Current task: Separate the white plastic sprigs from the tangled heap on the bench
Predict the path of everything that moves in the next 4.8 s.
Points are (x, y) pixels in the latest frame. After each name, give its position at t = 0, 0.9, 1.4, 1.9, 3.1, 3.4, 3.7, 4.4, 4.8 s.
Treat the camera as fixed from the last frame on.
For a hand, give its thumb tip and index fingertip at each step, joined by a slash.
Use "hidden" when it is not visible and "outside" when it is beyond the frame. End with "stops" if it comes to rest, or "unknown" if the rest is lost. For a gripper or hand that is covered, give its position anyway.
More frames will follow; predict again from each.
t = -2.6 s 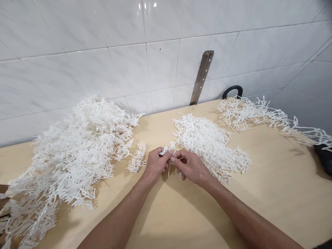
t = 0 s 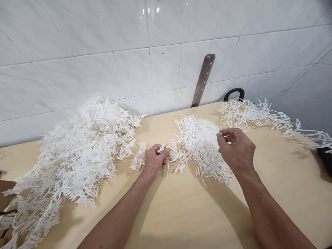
white plastic branched sprig: (172, 155) (173, 154) (172, 157) (170, 161) (167, 162) (174, 168) stops
left hand: (172, 148)/(166, 152) (170, 146)/(165, 147) (169, 146)/(163, 148) (168, 145)/(167, 152) (169, 146)/(165, 146) (177, 152)/(172, 152) (180, 154)/(174, 156) (178, 154)/(175, 157) (180, 156)/(176, 159)
right hand: (219, 134)/(221, 133) (184, 150)/(182, 150) (171, 162)/(172, 172) (167, 165)/(170, 176) (177, 169)/(174, 173) (186, 148)/(182, 146) (181, 153)/(178, 155) (181, 153)/(181, 157) (183, 152)/(182, 156)

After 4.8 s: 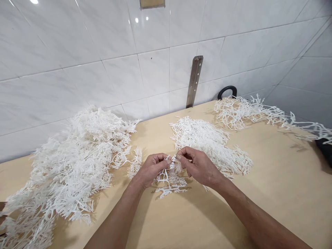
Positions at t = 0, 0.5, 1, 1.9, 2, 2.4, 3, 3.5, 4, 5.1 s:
white plastic branched sprig: (172, 175) (172, 176) (174, 180) (173, 178) (174, 178) (177, 182) (179, 183) (180, 181) stops
right hand: (178, 156)/(178, 160) (176, 157)/(175, 161) (189, 148)/(186, 152) (177, 159)/(175, 161) (178, 160)/(176, 161) (181, 162)/(179, 163) (185, 155)/(184, 160) (196, 146)/(193, 141) (177, 162)/(177, 157) (180, 160)/(177, 161)

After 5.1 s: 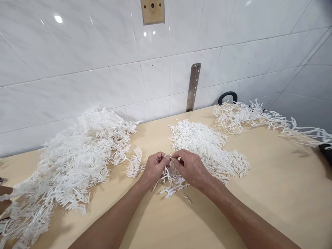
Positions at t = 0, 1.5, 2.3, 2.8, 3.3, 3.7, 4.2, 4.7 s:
right hand: (174, 159)/(171, 160) (172, 158)/(170, 161) (175, 159)/(172, 161) (175, 159)/(172, 161) (177, 162)/(177, 166) (176, 160)/(176, 163) (174, 157)/(173, 159) (177, 156)/(176, 160)

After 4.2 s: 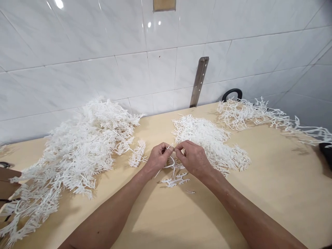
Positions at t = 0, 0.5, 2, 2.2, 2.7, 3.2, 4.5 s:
left hand: (175, 147)/(172, 152) (177, 150)/(171, 155) (175, 148)/(171, 155) (174, 149)/(171, 155) (174, 150)/(169, 156) (170, 149)/(170, 155) (169, 142)/(169, 149)
right hand: (178, 149)/(177, 151) (181, 148)/(180, 152) (176, 151)/(175, 154) (177, 151)/(175, 154) (179, 155)/(178, 158) (178, 152)/(176, 156) (200, 131)/(202, 131)

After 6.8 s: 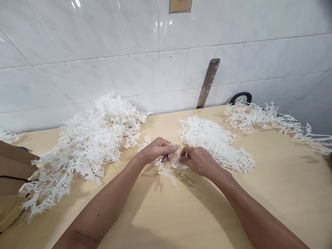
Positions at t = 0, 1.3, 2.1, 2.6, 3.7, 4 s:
left hand: (180, 148)/(171, 160) (187, 207)/(176, 178) (232, 221)/(208, 180) (200, 189)/(199, 191) (164, 161)/(165, 165) (174, 158)/(169, 163)
right hand: (183, 157)/(183, 159) (179, 151)/(180, 155) (182, 149)/(182, 152) (183, 151)/(183, 155) (181, 156)/(183, 159) (180, 152)/(182, 155)

